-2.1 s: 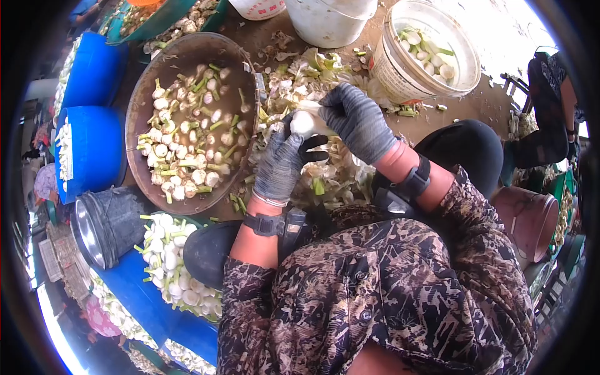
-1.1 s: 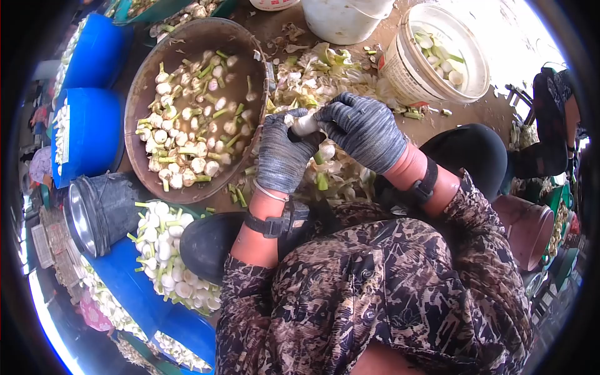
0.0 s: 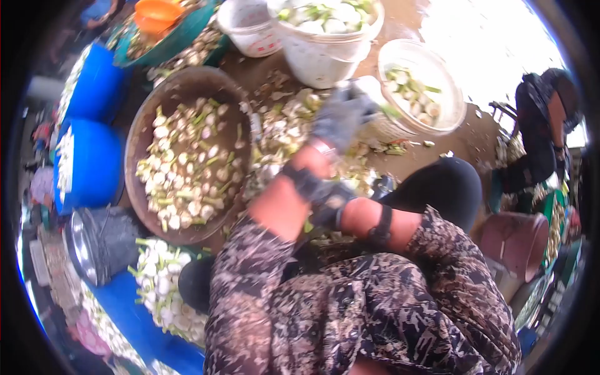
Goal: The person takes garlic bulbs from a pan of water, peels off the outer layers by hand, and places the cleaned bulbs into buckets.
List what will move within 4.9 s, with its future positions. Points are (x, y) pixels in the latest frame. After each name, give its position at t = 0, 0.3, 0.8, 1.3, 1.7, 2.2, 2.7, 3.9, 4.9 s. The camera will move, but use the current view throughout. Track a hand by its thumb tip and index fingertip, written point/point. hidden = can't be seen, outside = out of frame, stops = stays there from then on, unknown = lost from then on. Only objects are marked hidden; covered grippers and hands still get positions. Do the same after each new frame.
garlic bulb with green stem: hidden hidden hidden (233, 138) (264, 167) (279, 174) (273, 175) (256, 193) (296, 188)
left hand: (367, 93)/(369, 93) (337, 84)/(336, 76) (245, 149)/(243, 146) (233, 150)/(236, 137) (266, 172)/(260, 156) (279, 181)/(274, 165) (265, 177)/(266, 163) (250, 197)/(261, 171) (302, 200)/(294, 162)
right hand: (305, 207)/(298, 198) (316, 205)/(314, 197) (306, 200)/(311, 191) (282, 177)/(285, 167) (281, 159)/(284, 154) (295, 159)/(299, 155) (290, 168)/(288, 160) (277, 189)/(275, 179) (296, 176)/(301, 175)

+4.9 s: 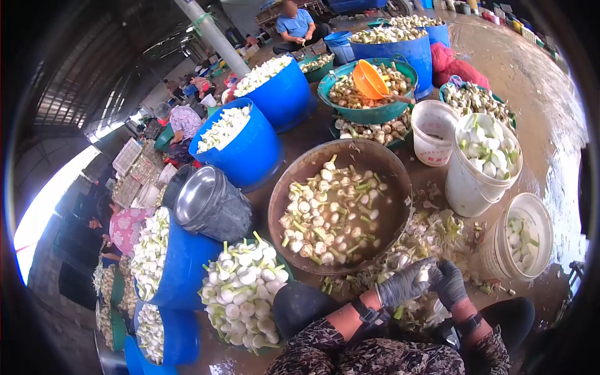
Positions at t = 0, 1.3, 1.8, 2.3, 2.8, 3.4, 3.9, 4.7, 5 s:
garlic bulb with green stem: (425, 275) (418, 278) (426, 274) (427, 282) (432, 283) (435, 268) hidden hidden hidden
garlic bulb with green stem: hidden hidden hidden hidden hidden hidden hidden (408, 221) (435, 239)
left hand: (424, 284)/(433, 257) (418, 270)/(425, 265) (426, 279)/(430, 262) (428, 285)/(431, 270) (432, 292)/(438, 271) (427, 263)/(424, 257) (379, 213)/(376, 214) (404, 225)/(409, 217) (433, 241)/(434, 231)
right hand: (431, 266)/(432, 268) (415, 290)/(412, 295) (435, 285)/(438, 283) (440, 276)/(443, 274) (453, 263)/(453, 266) (429, 290)/(425, 286) (519, 215)/(506, 211) (443, 242)/(442, 241) (451, 244)/(452, 243)

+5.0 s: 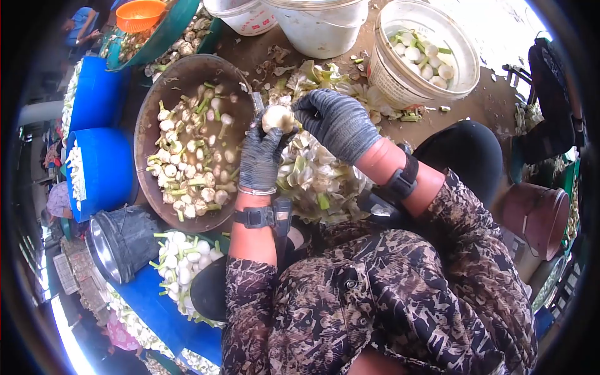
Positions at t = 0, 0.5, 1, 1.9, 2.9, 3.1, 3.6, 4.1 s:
garlic bulb with green stem: (277, 119) (310, 145) (336, 158) (325, 161) outside outside hidden hidden
left hand: (277, 123)/(274, 108) (320, 158)/(307, 132) (321, 161)/(340, 139) (323, 175)/(322, 138) outside outside (207, 102)/(215, 95) (236, 117)/(231, 116)
right hand: (301, 112)/(304, 109) (334, 121)/(338, 119) (358, 163)/(356, 150) (335, 143)/(336, 142) (322, 179)/(320, 164) (321, 178)/(323, 166) (325, 175)/(330, 165) (322, 175)/(321, 167)

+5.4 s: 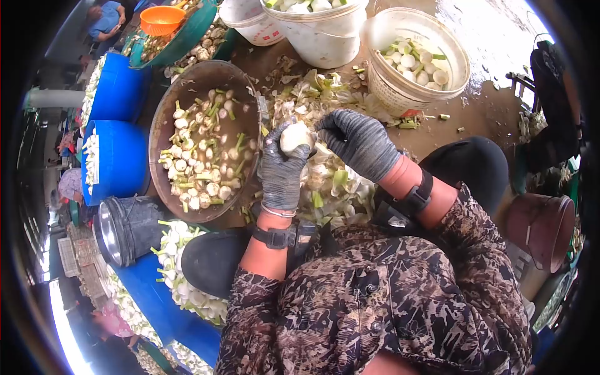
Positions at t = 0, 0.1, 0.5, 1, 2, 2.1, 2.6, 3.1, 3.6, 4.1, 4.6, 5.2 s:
large garlic bulb with green stem: (296, 139) (299, 143) (313, 146) (305, 145) (307, 157) (310, 158) (315, 155) (321, 152) (330, 164) (321, 147) (316, 142) (323, 134)
left hand: (303, 140)/(291, 123) (310, 146)/(292, 127) (324, 151)/(309, 129) (315, 151)/(300, 132) (317, 162)/(312, 133) (322, 165)/(315, 134) (334, 163)/(319, 128) (329, 166)/(315, 117) (334, 170)/(327, 138) (320, 151)/(316, 130) (303, 144)/(312, 125) (323, 140)/(321, 126)
right hand: (325, 129)/(329, 124) (324, 135)/(330, 131) (333, 132)/(336, 128) (324, 139)/(329, 135) (320, 151)/(325, 145) (318, 149)/(324, 145) (335, 155)/(331, 147) (338, 150)/(338, 147) (354, 108)/(358, 112) (328, 145)/(338, 157) (356, 126)/(369, 126) (329, 146)/(333, 133)

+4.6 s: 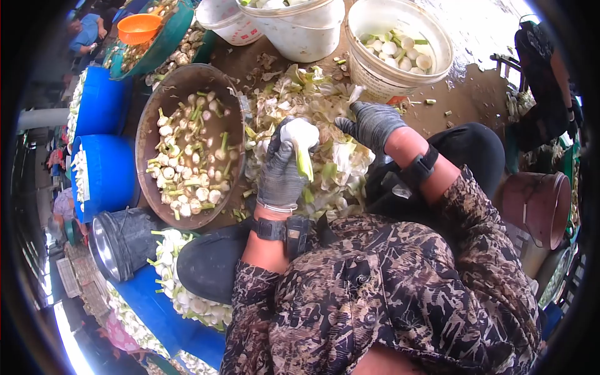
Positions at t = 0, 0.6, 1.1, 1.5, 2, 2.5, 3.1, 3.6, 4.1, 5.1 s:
large garlic bulb with green stem: (300, 136) (306, 127) (305, 124) (308, 131) (323, 130) (316, 127) (308, 151) (309, 147) (316, 140) (298, 149)
left hand: (286, 139)/(294, 119) (307, 133)/(304, 119) (309, 132)/(295, 122) (302, 126)/(302, 114) (339, 136)/(323, 123) (333, 137)/(323, 123) (320, 145)/(313, 131) (317, 141)/(310, 129) (298, 127)/(306, 118) (307, 152)/(296, 132)
right hand: (340, 116)/(354, 115) (314, 139)/(316, 126) (338, 123)/(338, 115) (336, 134)/(338, 128) (344, 132)/(346, 126) (336, 131)/(343, 126) (323, 163)/(328, 150) (322, 148)/(322, 144) (322, 123)/(331, 128) (306, 134)/(313, 137)

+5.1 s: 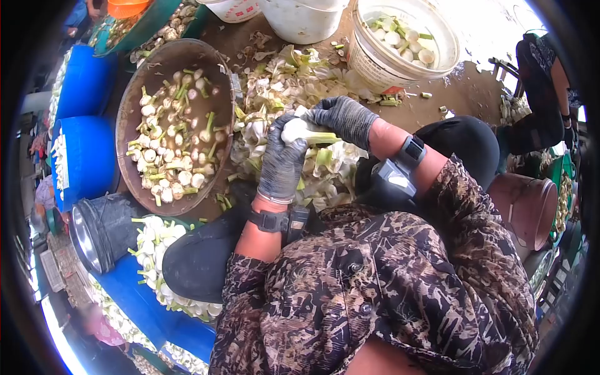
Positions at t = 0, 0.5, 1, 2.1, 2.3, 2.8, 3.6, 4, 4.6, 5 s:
large garlic bulb with green stem: (297, 133) (282, 129) (280, 125) (319, 129) (311, 122) (311, 88) hidden hidden hidden hidden
garlic bulb with green stem: hidden hidden hidden hidden hidden hidden hidden (201, 121) (264, 129) (276, 132)
left hand: (308, 138)/(296, 115) (269, 114)/(282, 108) (258, 103)/(259, 95) (325, 136)/(318, 112) (317, 129)/(308, 106) (312, 89)/(309, 74) (224, 131)/(226, 131) (192, 113)/(195, 114) (267, 135)/(259, 118) (284, 132)/(273, 123)
right hand: (306, 118)/(312, 121) (317, 135)/(324, 134) (336, 171)/(332, 139) (337, 94)/(343, 91) (336, 97)/(336, 89) (336, 91)/(341, 90) (304, 152)/(307, 141) (279, 142)/(280, 126) (279, 132)/(271, 108) (290, 123)/(295, 119)

